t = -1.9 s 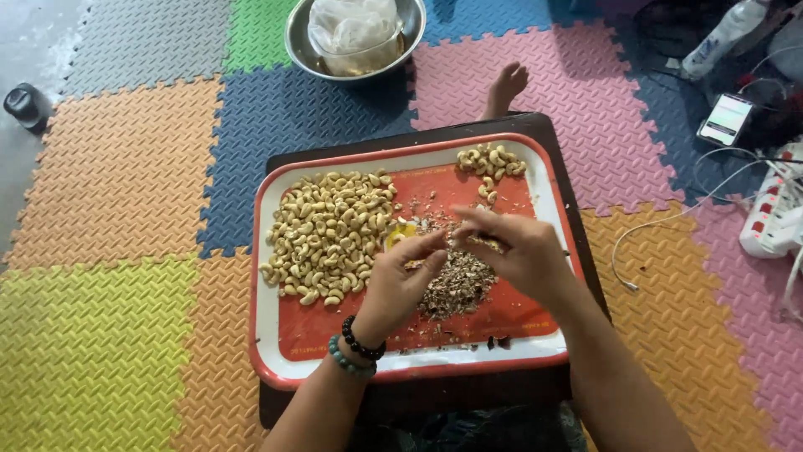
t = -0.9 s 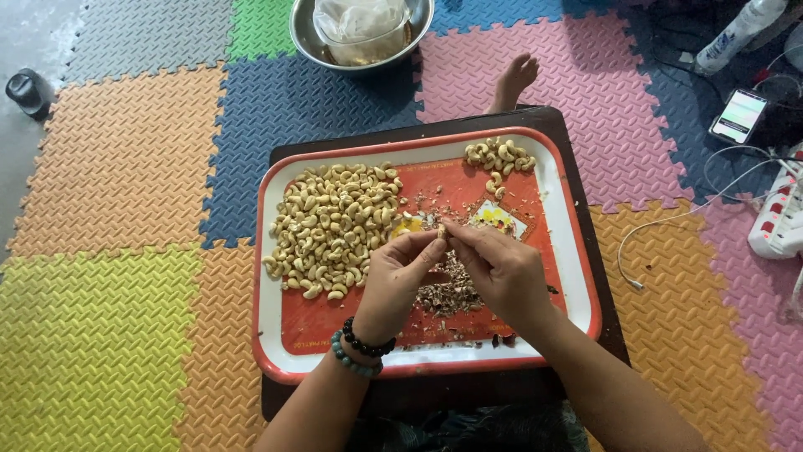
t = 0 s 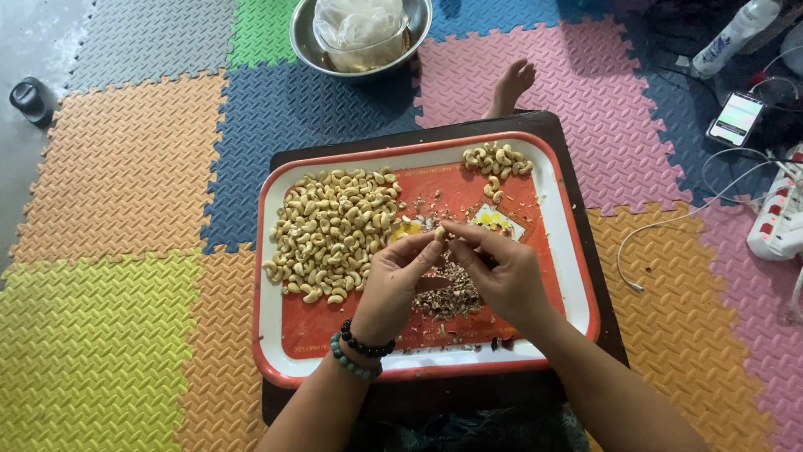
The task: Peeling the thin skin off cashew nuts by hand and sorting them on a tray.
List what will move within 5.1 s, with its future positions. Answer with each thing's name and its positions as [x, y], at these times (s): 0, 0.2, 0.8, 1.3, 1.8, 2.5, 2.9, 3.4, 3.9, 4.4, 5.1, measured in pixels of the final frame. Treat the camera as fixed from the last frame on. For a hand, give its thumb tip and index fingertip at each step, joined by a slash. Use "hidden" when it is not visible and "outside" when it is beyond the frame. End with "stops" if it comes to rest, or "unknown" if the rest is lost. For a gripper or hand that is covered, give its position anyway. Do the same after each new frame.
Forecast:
small dark peeling knife: [484, 256] [487, 257] [489, 257] [482, 260] [480, 258] [489, 264] [481, 260] [480, 260] [492, 262] [556, 208] [523, 200]
left hand: [441, 241]/[445, 233] [444, 245]/[446, 236] [444, 244]/[436, 235] [440, 243]/[431, 240] [435, 246]/[433, 243] [440, 250]/[438, 249] [439, 247]/[435, 247] [437, 251]/[436, 250] [438, 253]/[435, 252] [387, 236]/[385, 209] [432, 267]/[428, 235]
right hand: [455, 244]/[443, 229] [458, 238]/[446, 225] [457, 245]/[444, 226] [450, 248]/[438, 225] [448, 252]/[441, 226] [451, 244]/[438, 231] [451, 251]/[439, 229] [449, 250]/[442, 230] [449, 242]/[441, 235] [532, 207]/[543, 166] [497, 205]/[492, 169]

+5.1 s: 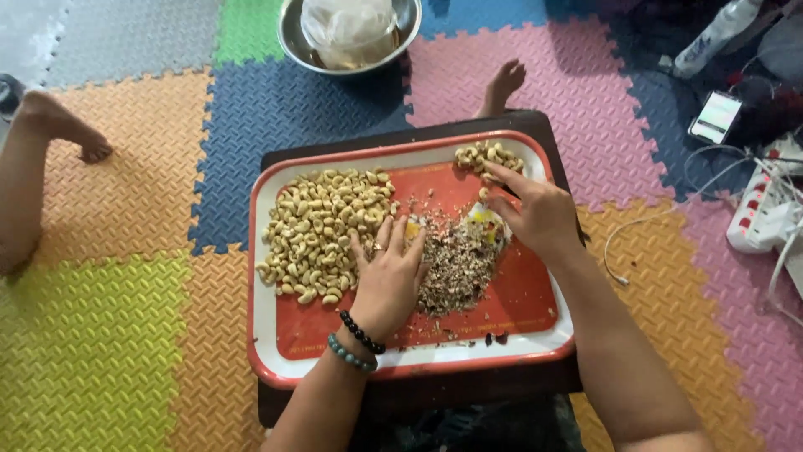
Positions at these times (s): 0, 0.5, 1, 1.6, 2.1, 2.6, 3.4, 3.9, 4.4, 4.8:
small dark peeling knife: [517, 197] [511, 199] [508, 202] [483, 238] [473, 255] [526, 182] [463, 229] [476, 244] stops
cashew nut: hidden hidden [486, 184] [440, 241] [430, 231] hidden hidden hidden hidden hidden
cashew nut: hidden hidden hidden hidden hidden [504, 178] [431, 238] [422, 227] [423, 230] [429, 235]
left hand: [427, 264]/[423, 233] [424, 254]/[422, 252] [429, 247]/[428, 232] [432, 249]/[436, 245] [430, 239]/[426, 228] [415, 232]/[414, 216] [436, 245]/[435, 224] [421, 237]/[424, 222] [423, 239]/[426, 224] [426, 243]/[431, 230]
right hand: [491, 203]/[486, 167] [486, 211]/[485, 179] [494, 205]/[485, 171] [443, 244]/[446, 195] [444, 242]/[428, 219] [504, 192]/[501, 157] [437, 244]/[434, 203] [445, 236]/[434, 213] [440, 239]/[430, 225] [445, 236]/[433, 229]

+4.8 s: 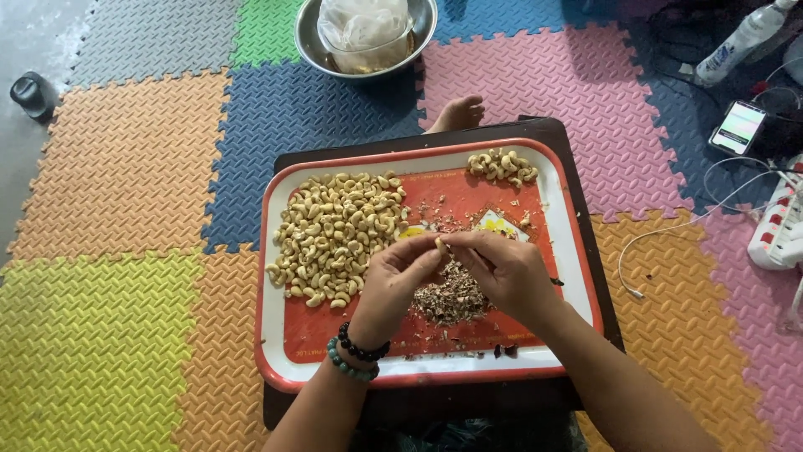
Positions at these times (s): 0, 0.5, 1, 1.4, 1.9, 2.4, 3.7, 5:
small dark peeling knife: [486, 260] [490, 260] [488, 261] [501, 253] [581, 202] [512, 234] [489, 265] [484, 266]
cashew nut: hidden hidden hidden hidden hidden [481, 223] [440, 247] [440, 246]
left hand: [438, 253]/[443, 239] [436, 250]/[442, 233] [433, 250]/[444, 234] [432, 250]/[445, 234] [380, 225]/[371, 201] [453, 262]/[455, 234] [436, 251]/[442, 240] [445, 255]/[441, 238]
right hand: [458, 247]/[446, 238] [457, 247]/[447, 235] [455, 250]/[445, 232] [469, 242]/[457, 223] [548, 196]/[554, 169] [480, 247]/[467, 203] [457, 253]/[445, 246] [453, 253]/[441, 240]

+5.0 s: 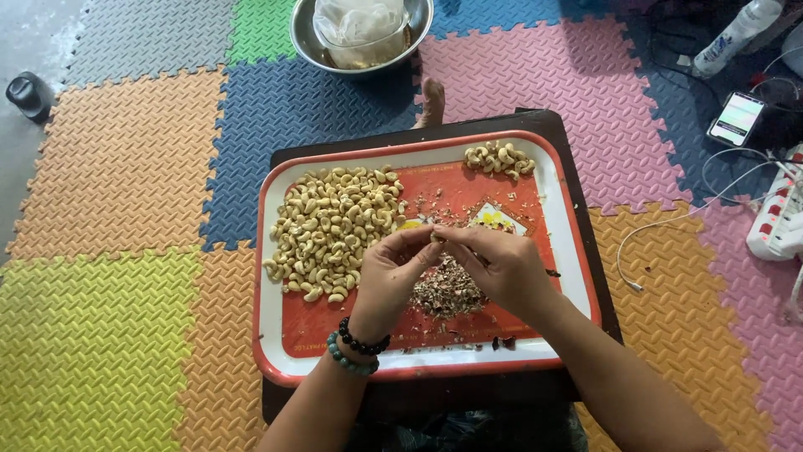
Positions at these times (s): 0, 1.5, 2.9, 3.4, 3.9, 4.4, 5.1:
left hand: [442, 246]/[438, 229] [432, 238]/[438, 225] [429, 235]/[436, 228] [431, 236]/[433, 223] stops
right hand: [449, 243]/[437, 231] [447, 240]/[437, 225] [451, 241]/[443, 216] [445, 242]/[435, 221] [449, 239]/[434, 221] [450, 240]/[440, 223] [452, 245]/[440, 228]

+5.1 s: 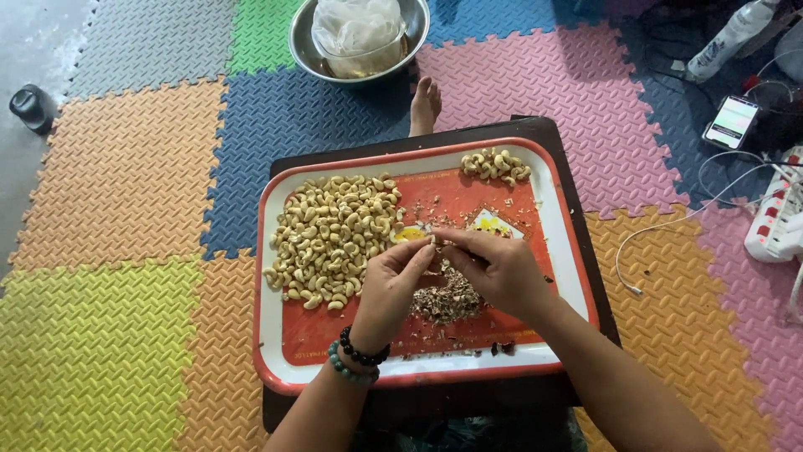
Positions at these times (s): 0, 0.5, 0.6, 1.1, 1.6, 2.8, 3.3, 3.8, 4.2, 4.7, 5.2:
small dark peeling knife: [478, 259] [482, 256] [482, 254] [549, 172] [489, 235] [472, 259] [479, 255] [482, 257] [480, 260] [484, 259] [498, 242]
cashew nut: hidden hidden hidden hidden [450, 235] [428, 236] stops
left hand: [430, 247]/[439, 240] [428, 249]/[436, 239] [430, 249]/[439, 239] [407, 234]/[389, 199] [439, 251]/[439, 224] [427, 248]/[429, 226] [431, 247]/[435, 230] stops
right hand: [449, 251]/[437, 234] [451, 248]/[437, 238] [451, 247]/[438, 242] [533, 176]/[532, 136] [451, 253]/[454, 193] [438, 248]/[429, 227] [447, 245]/[438, 228] [450, 249]/[441, 231] [446, 251]/[436, 236] [448, 245]/[437, 242] [464, 225]/[452, 214]

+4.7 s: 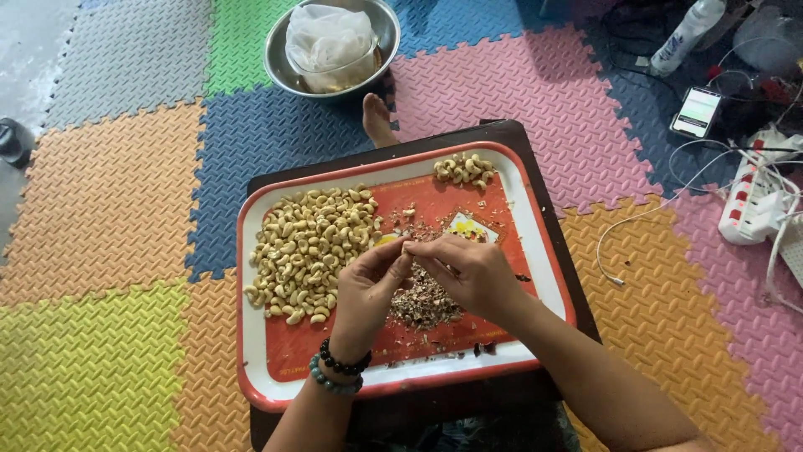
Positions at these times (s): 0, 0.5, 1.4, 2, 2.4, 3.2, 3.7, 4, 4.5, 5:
small dark peeling knife: [454, 265] [467, 247] [447, 265] [448, 264] [451, 263] stops
right hand: [418, 253]/[408, 251] [434, 233]/[422, 223] [418, 252]/[406, 246] [417, 254]/[407, 244] [419, 253]/[414, 248] [418, 249]/[412, 222] [417, 246]/[408, 236] [417, 248]/[407, 237] [420, 253]/[411, 236] [415, 247]/[406, 241]

